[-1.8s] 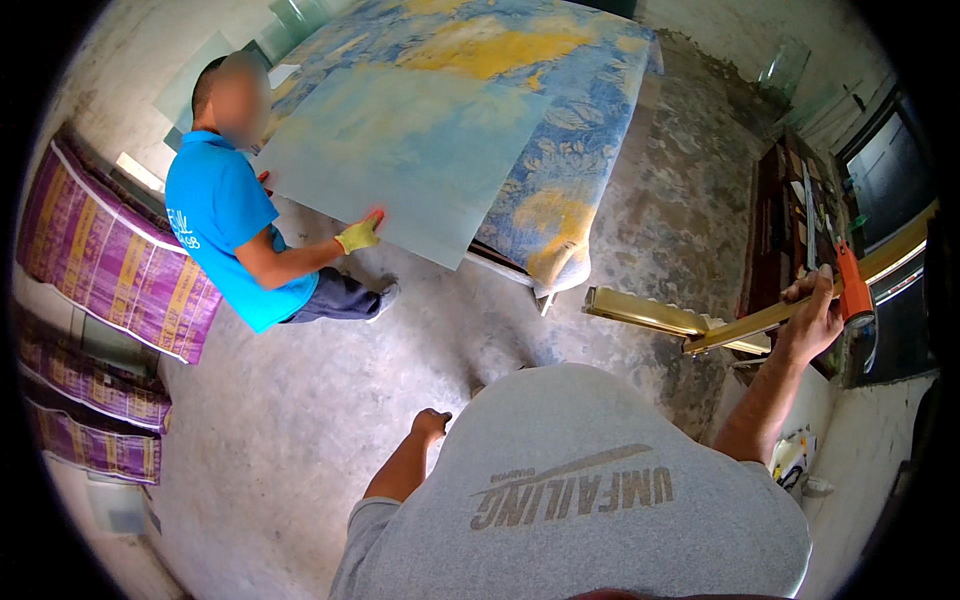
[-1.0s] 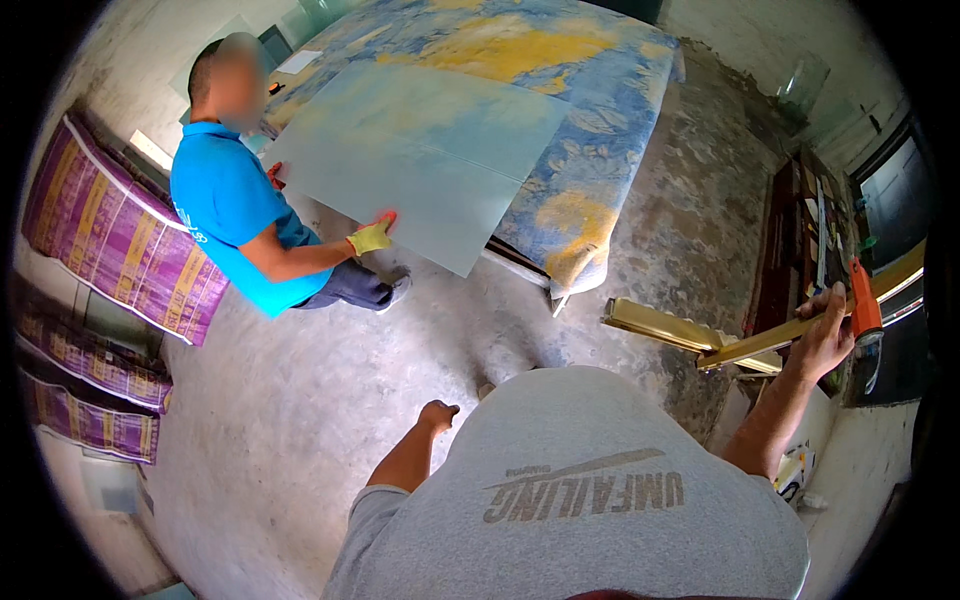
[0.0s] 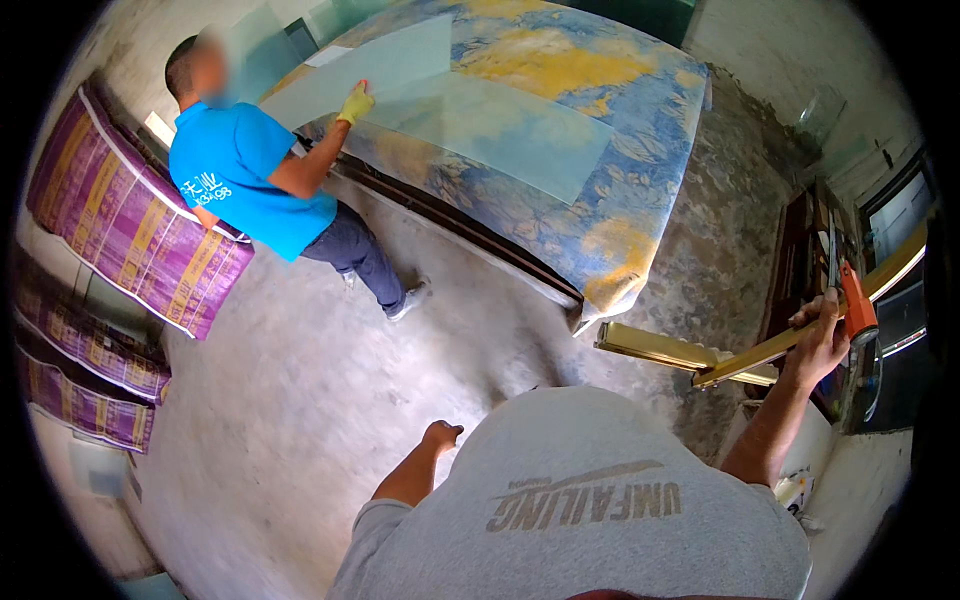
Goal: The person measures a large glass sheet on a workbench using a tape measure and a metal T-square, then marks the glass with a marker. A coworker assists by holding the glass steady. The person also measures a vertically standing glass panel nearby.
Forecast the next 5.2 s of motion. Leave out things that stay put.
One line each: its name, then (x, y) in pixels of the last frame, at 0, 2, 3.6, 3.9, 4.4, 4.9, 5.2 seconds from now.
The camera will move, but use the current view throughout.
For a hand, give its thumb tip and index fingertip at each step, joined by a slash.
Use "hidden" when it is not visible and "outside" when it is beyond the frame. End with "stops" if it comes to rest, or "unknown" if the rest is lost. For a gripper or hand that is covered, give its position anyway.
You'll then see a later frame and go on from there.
gold metal T-square with orange cutter head: (810, 330) (191, 136) (147, 140) (156, 126) (172, 108) (201, 74) (219, 59)
long frosted glass strip: (365, 72) (365, 72) (365, 72) (365, 72) (348, 100) (347, 91) (356, 77)
left hand: (454, 437)/(457, 431) (197, 309)/(187, 300) (156, 197)/(167, 196) (160, 182)/(169, 182) (174, 176)/(184, 170) (194, 136)/(207, 132) (210, 118)/(224, 115)
right hand: (831, 290)/(827, 292) (192, 176)/(189, 175) (160, 179)/(164, 202) (168, 166)/(169, 189) (261, 165)/(269, 151) (277, 146)/(283, 134) (292, 131)/(298, 121)

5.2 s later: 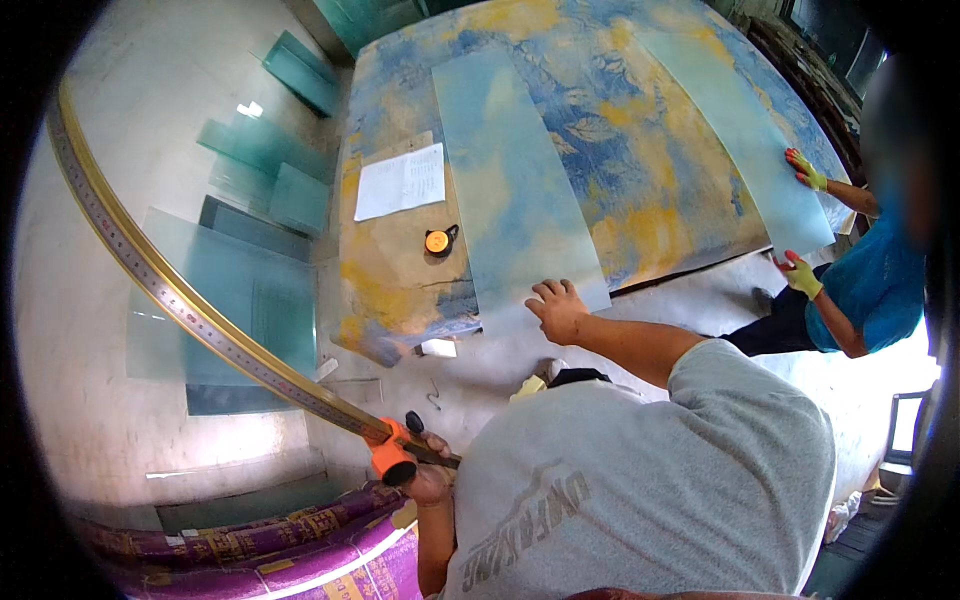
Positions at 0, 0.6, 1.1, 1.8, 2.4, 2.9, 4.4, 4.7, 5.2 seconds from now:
gold metal T-square with orange cutter head: (218, 333) (243, 253) (234, 249) (296, 216) (269, 254) (255, 288) (285, 242) (295, 240) (239, 268)
orange and black tape measure: (438, 242) (436, 240) (411, 277) (477, 316) (644, 226) (642, 232) (688, 217) (519, 234) (443, 258)
left hand: (378, 462)/(389, 425) (397, 376)/(393, 370) (372, 364)/(374, 358) (420, 375)/(421, 374) (427, 384)/(422, 368) (431, 396)/(427, 392) (435, 384)/(424, 377) (428, 381)/(423, 380) (379, 418)/(371, 410)
right hand: (546, 322)/(531, 302) (453, 267)/(450, 248) (410, 290)/(422, 274) (481, 343)/(471, 322) (641, 231)/(647, 224) (636, 233)/(641, 225) (680, 222)/(699, 204) (512, 251)/(523, 217) (382, 300)/(378, 270)

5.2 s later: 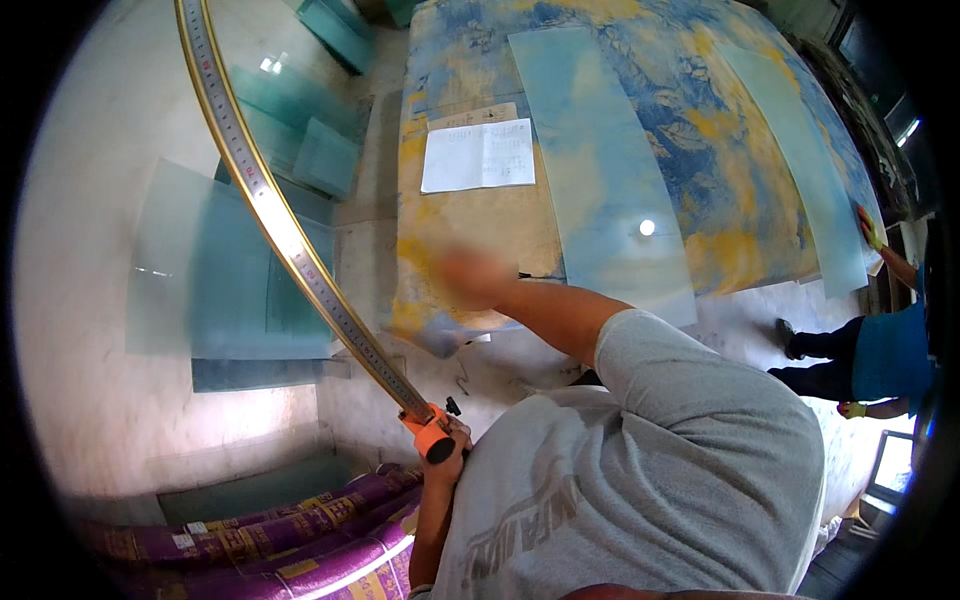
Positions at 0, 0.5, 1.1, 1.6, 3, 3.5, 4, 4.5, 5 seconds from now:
gold metal T-square with orange cutter head: (285, 240) (270, 254) (200, 299) (214, 305) (237, 312) (263, 304) (257, 278) (225, 224) (158, 228)
orange and black tape measure: (543, 252) (463, 265) stops
white paper sheet with notes: (478, 156) (478, 156) (483, 155) (466, 182) stops
left hand: (460, 430)/(451, 422) (418, 420)/(410, 413) (404, 440)/(402, 441) (412, 437)/(418, 436) (420, 440)/(420, 440) (412, 424)/(404, 423) (409, 424)/(402, 418) (411, 420)/(409, 424) (427, 424)/(426, 424)
right hand: (454, 288)/(450, 252) (486, 246)/(489, 245) (494, 181)/(490, 186) (505, 157)/(514, 155) (457, 228)/(445, 208) (379, 350)/(402, 365) (369, 404)/(394, 421) (356, 409)/(348, 385) unknown

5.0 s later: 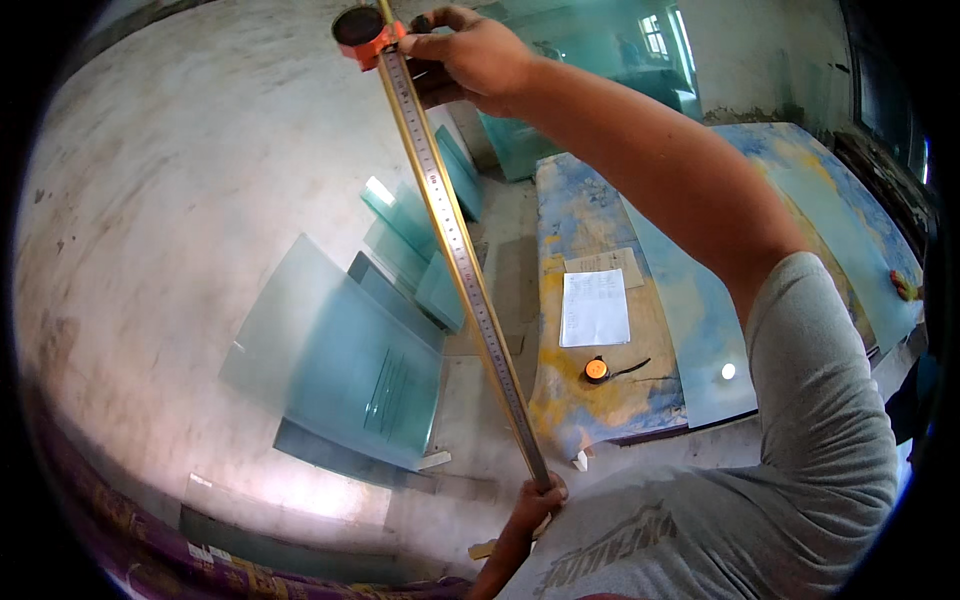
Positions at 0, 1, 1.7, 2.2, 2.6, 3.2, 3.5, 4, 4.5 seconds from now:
gold metal T-square with orange cutter head: (450, 232) (657, 269) (851, 274) (885, 281) (889, 281) (901, 285) (908, 287) (890, 276) (840, 272)
left hand: (561, 491)/(560, 492) (504, 157)/(667, 221) (769, 95)/(845, 259) (832, 150)/(868, 264) (854, 172)/(871, 266) (875, 169)/(883, 268) (888, 168)/(892, 271) (879, 183)/(881, 273) (829, 195)/(834, 264)
right hand: (402, 44)/(418, 27) (672, 83)/(644, 21) (870, 120)/(838, 28) unknown

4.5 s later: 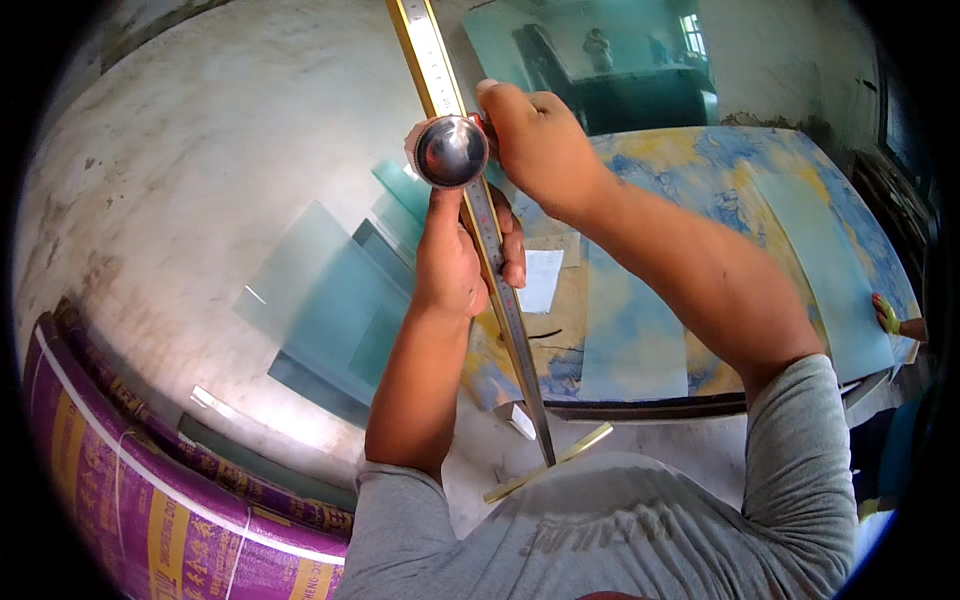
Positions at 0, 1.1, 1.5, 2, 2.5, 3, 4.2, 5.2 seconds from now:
gold metal T-square with orange cutter head: (483, 225) (639, 274) (649, 264) (637, 278) (633, 286) (635, 282) (595, 262) (591, 260)
left hand: (432, 172)/(499, 221) (556, 446)/(552, 447) (592, 450)/(595, 451) (620, 428)/(622, 432) (631, 433)/(630, 441) (633, 426)/(634, 435) (595, 407)/(598, 418) (592, 409)/(591, 416)
right hand: (480, 95)/(486, 127) (614, 271)/(623, 279) (606, 238)/(614, 249) (610, 232)/(614, 243) (610, 238)/(615, 246) (614, 235)/(619, 241) (593, 269)/(606, 273) (590, 275)/(604, 279)

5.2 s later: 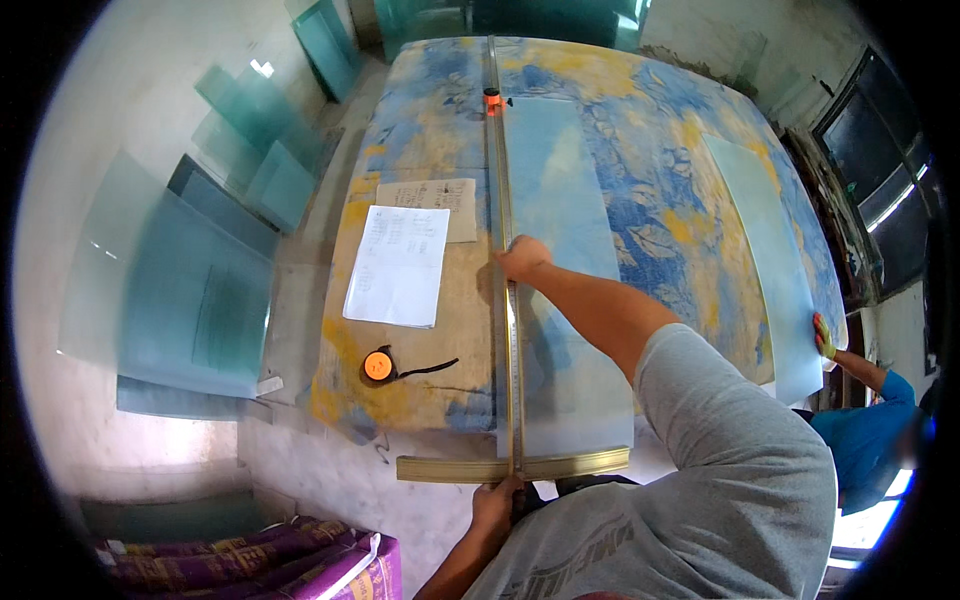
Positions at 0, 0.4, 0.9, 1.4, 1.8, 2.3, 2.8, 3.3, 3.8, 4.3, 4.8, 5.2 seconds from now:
gold metal T-square with orange cutter head: (504, 240) (506, 234) (600, 232) (677, 231) (632, 252) (204, 585) (227, 586) (133, 514) (131, 470) (137, 444) (172, 453) (177, 458)
left hand: (520, 475)/(519, 480) (513, 477)/(512, 481) (604, 466)/(603, 469) (639, 480)/(635, 489) (544, 539)/(542, 535) (305, 590)/(304, 582) unknown
right hand: (497, 255)/(515, 256) (493, 255)/(507, 259) (581, 255)/(594, 251) (662, 251)/(664, 251) (701, 416)/(669, 395) (256, 585)/(271, 576) (272, 562)/(270, 548) (315, 481)/(325, 471) (327, 436)/(333, 439) (327, 453)/(336, 453) (322, 475)/(338, 473) (339, 479)/(354, 475)

